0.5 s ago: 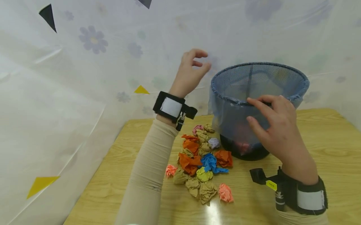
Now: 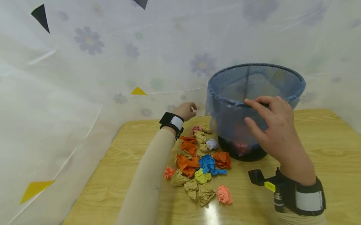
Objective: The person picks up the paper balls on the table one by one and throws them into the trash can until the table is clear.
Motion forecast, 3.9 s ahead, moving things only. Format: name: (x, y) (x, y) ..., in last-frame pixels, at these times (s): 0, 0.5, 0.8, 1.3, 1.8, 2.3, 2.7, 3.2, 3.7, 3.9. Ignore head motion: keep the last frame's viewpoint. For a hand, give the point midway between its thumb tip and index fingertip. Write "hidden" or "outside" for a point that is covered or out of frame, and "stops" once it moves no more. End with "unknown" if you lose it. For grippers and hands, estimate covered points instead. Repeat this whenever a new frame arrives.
dark pink paper ball: (195, 131) (199, 127) (199, 130) (198, 130) (198, 126) (197, 116) (194, 106) (201, 90) (223, 66) (235, 53)
left hand: (198, 111) (201, 130) (201, 134) (201, 134) (201, 131) (203, 119) (201, 107) (207, 90) (227, 66) (238, 55)

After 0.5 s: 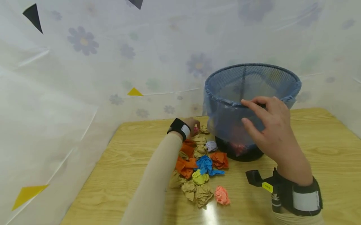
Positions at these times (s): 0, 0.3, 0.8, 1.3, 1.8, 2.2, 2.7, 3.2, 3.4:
dark pink paper ball: (196, 128) (196, 131) (195, 131) (195, 127) (193, 117) (191, 106) (197, 91) (218, 67) (231, 54)
left hand: (198, 131) (198, 134) (198, 134) (198, 131) (200, 120) (198, 107) (203, 90) (223, 66) (234, 55)

